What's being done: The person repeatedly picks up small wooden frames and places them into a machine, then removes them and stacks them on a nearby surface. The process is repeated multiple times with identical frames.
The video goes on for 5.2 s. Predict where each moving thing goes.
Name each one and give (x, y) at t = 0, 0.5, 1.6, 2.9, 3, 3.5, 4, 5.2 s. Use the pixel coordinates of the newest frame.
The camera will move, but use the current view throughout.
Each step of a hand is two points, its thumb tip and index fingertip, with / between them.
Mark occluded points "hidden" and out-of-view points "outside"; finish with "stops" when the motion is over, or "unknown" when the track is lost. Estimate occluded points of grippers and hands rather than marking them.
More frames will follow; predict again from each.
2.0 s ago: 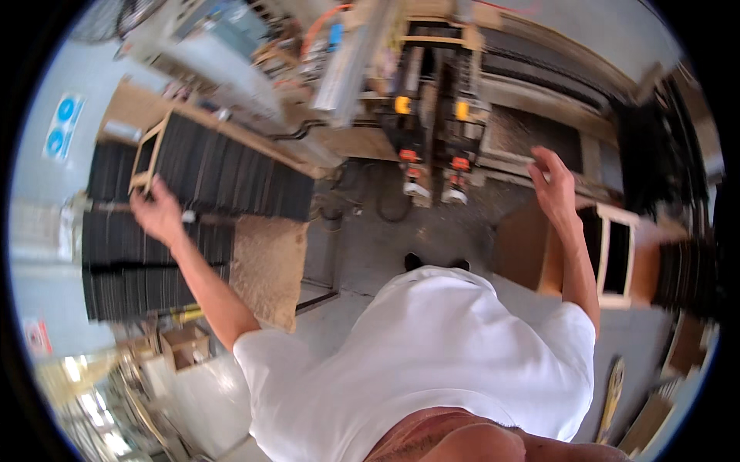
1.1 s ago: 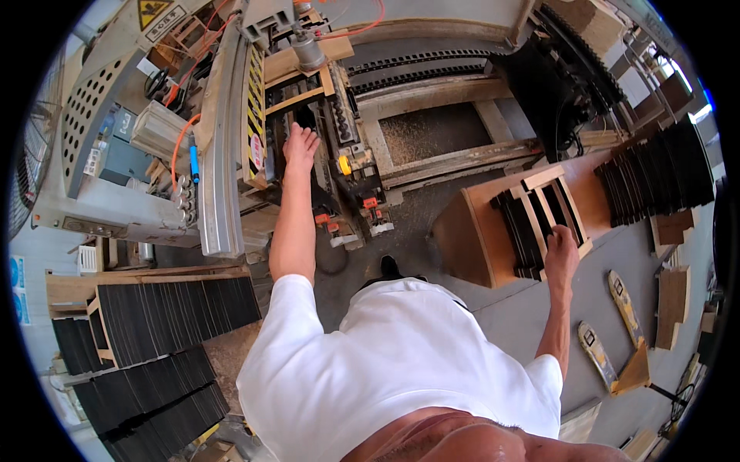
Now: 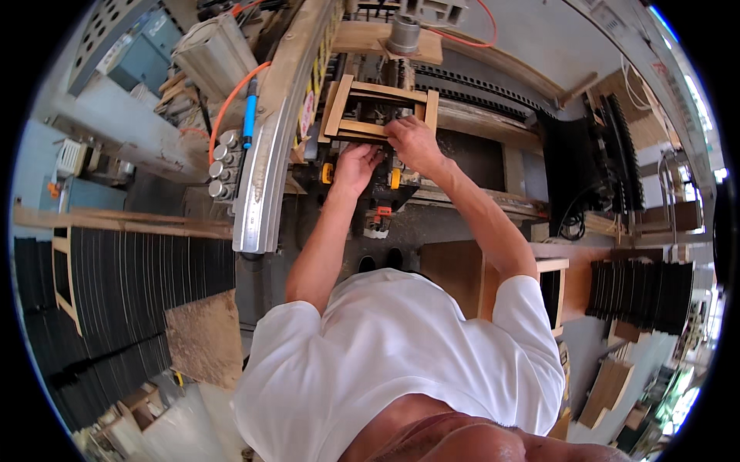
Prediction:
small wooden frame: (373, 118) (365, 154) (309, 258) (259, 301) (229, 323) (64, 317) (64, 280) (60, 284)
small wooden frame: (383, 111) (373, 89) (365, 72) (357, 68) (360, 68) (366, 72) stops
left hand: (365, 144)/(367, 137) (354, 177)/(353, 165) (301, 275)/(300, 267) (262, 322)/(260, 313) (233, 352)/(227, 339) (65, 350)/(64, 337) (54, 318)/(56, 314) (245, 301)/(242, 290)
right hand: (393, 140)/(391, 132) (377, 112)/(376, 102) (369, 94)/(366, 84) (368, 89)/(364, 79) (369, 89)/(364, 78) (367, 95)/(372, 85) (408, 174)/(408, 171) (525, 286)/(537, 275)

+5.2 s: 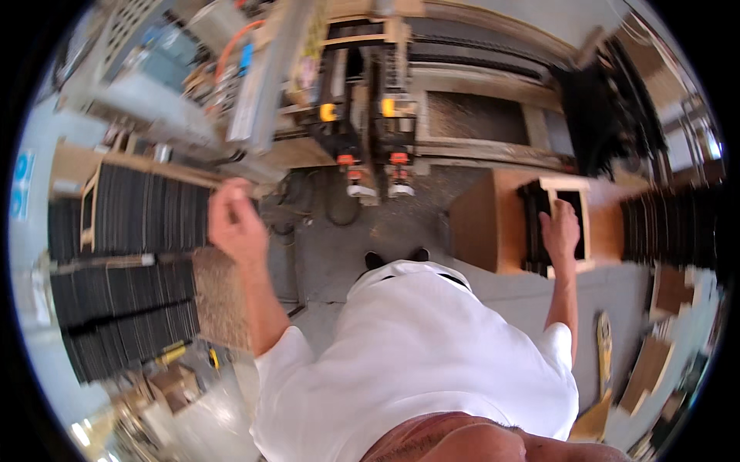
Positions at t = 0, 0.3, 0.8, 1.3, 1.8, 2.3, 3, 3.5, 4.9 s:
small wooden frame: (358, 31) (358, 31) (358, 31) (364, 48) (365, 65) (358, 112) (326, 182) (323, 191) (310, 204)
small wooden frame: (567, 223) (567, 228) (572, 176) (460, 70) (371, 60) (361, 43) (361, 31) stops
left hand: (239, 187)/(239, 180) (366, 146)/(366, 142) (352, 48)/(355, 59) (357, 60)/(362, 66) (363, 89)/(364, 80) (350, 141)/(349, 132) (323, 206)/(324, 201) (318, 209)/(317, 205) (313, 225)/(307, 218)
right hand: (545, 214)/(556, 201) (550, 232)/(558, 222) (559, 202)/(564, 191) (458, 98)/(456, 88) (374, 83)/(369, 72) (367, 59)/(357, 49) (363, 50)/(355, 40) stops

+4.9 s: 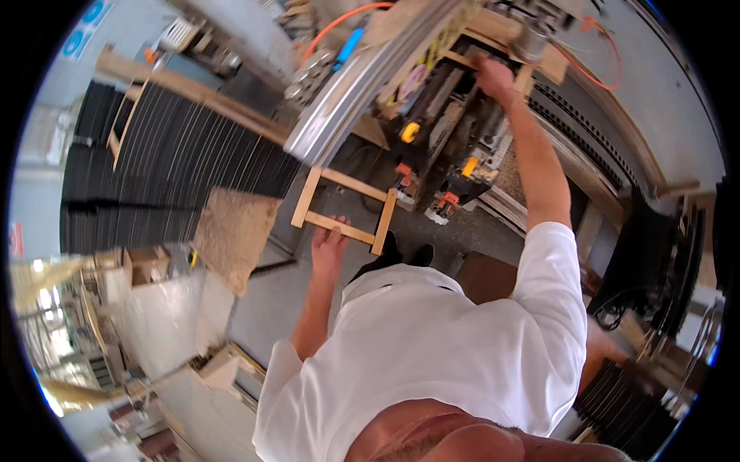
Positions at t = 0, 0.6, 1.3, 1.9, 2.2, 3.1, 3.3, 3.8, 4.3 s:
small wooden frame: (345, 208) (309, 227) (296, 231) (109, 126) (130, 109) (119, 113) (121, 119) stops
small wooden frame: (491, 55) (492, 61) (492, 61) (492, 61) (492, 61) (492, 61) (492, 61) (485, 56) (475, 95)
small wooden frame: (553, 353) (553, 353) (553, 353) (553, 353) (553, 353) (547, 355) (555, 355) (564, 272) (514, 119)
left hand: (338, 227)/(336, 216) (295, 263)/(291, 245) (287, 267)/(292, 255) (96, 156)/(104, 149) (109, 134)/(117, 145) (113, 126)/(98, 119) (225, 203)/(230, 185) (469, 64)/(464, 73) (459, 108)/(466, 107)
right hand: (480, 73)/(476, 61) (392, 197)/(398, 182) (338, 253)/(343, 241) (352, 250)/(355, 238) (385, 259)/(388, 250) (528, 353)/(537, 355) (540, 360)/(548, 358) (530, 309)/(540, 302) (504, 150)/(506, 139)

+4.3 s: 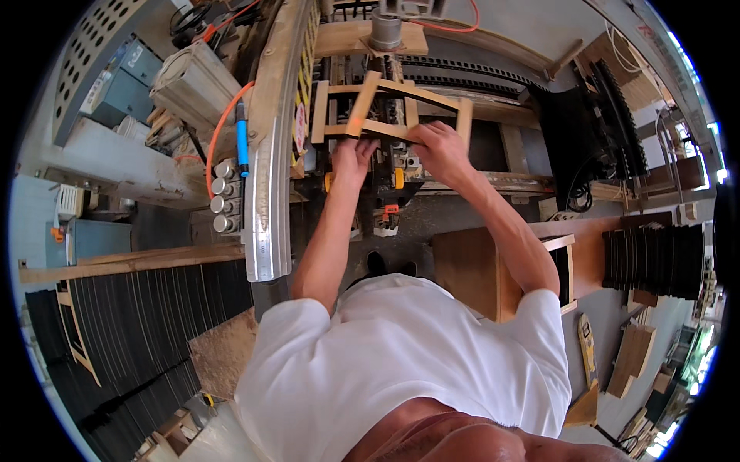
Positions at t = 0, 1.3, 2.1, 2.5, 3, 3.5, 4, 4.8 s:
small wooden frame: (361, 112) (352, 242) (335, 267) (345, 259) (327, 273) (184, 396) (77, 333) (71, 323)
small wooden frame: (409, 114) (353, 72) (354, 73) (349, 73) (353, 71) (346, 69) (352, 75) (352, 75)
left hand: (353, 132)/(358, 127) (343, 270)/(339, 259) (326, 284)/(324, 277) (339, 275)/(336, 269) (332, 284)/(324, 278) (196, 441)/(178, 421) (75, 367)/(79, 360) (82, 330)/(70, 325)
right hand: (418, 146)/(414, 136) (355, 93)/(347, 87) (353, 91)/(349, 84) (354, 94)/(348, 85) (356, 92)/(350, 81) (356, 90)/(348, 79) (371, 115)/(371, 104) (444, 212)/(443, 204)

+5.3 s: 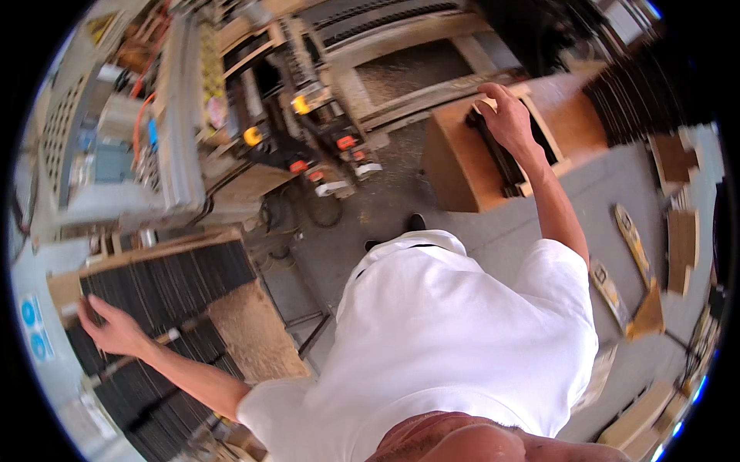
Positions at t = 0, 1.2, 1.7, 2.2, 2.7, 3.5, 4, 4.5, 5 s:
small wooden frame: (251, 50) (257, 49) (271, 72) (263, 84) (277, 136) (282, 195) (290, 210) (299, 198) (282, 200)
small wooden frame: (526, 136) (429, 54) (286, 52) (262, 75) (254, 51) stops
left hand: (91, 295)/(82, 295) (244, 64)/(257, 62) (266, 97)/(273, 89) (269, 101)/(271, 94) (283, 172)/(283, 163) (287, 221)/(288, 214) (292, 233)/(293, 227) (298, 223)/(299, 219) (295, 218)/(292, 215)
right hand: (482, 105)/(485, 90) (433, 95)/(432, 87) (297, 75)/(289, 68) (280, 87)/(270, 81) (266, 61)/(257, 58) (265, 61)/(251, 57) stops

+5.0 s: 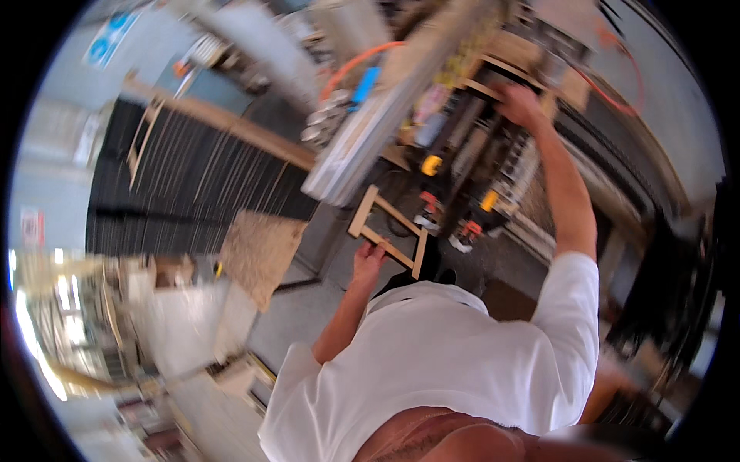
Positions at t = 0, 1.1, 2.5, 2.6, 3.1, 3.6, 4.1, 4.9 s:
small wooden frame: (390, 230) (123, 158) (138, 142) stops
small wooden frame: (509, 87) (507, 87) (507, 87) (507, 87) (507, 87) (508, 91) (490, 135) (435, 214)
small wooden frame: hidden hidden (560, 416) (570, 411) (584, 350) (583, 269) (500, 131) (502, 99)
left hand: (382, 245)/(383, 238) (123, 159)/(131, 157) (432, 241)/(435, 243) (441, 224)/(444, 225) (484, 115)/(488, 123) (493, 89)/(496, 102) (477, 157)/(483, 149) (410, 239)/(416, 227)
right hand: (502, 106)/(494, 87) (490, 117)/(497, 102) (552, 388)/(562, 388) (557, 386)/(567, 383) (557, 351)/(568, 346) (557, 304)/(568, 296) (500, 160)/(500, 149) (498, 122)/(494, 109)

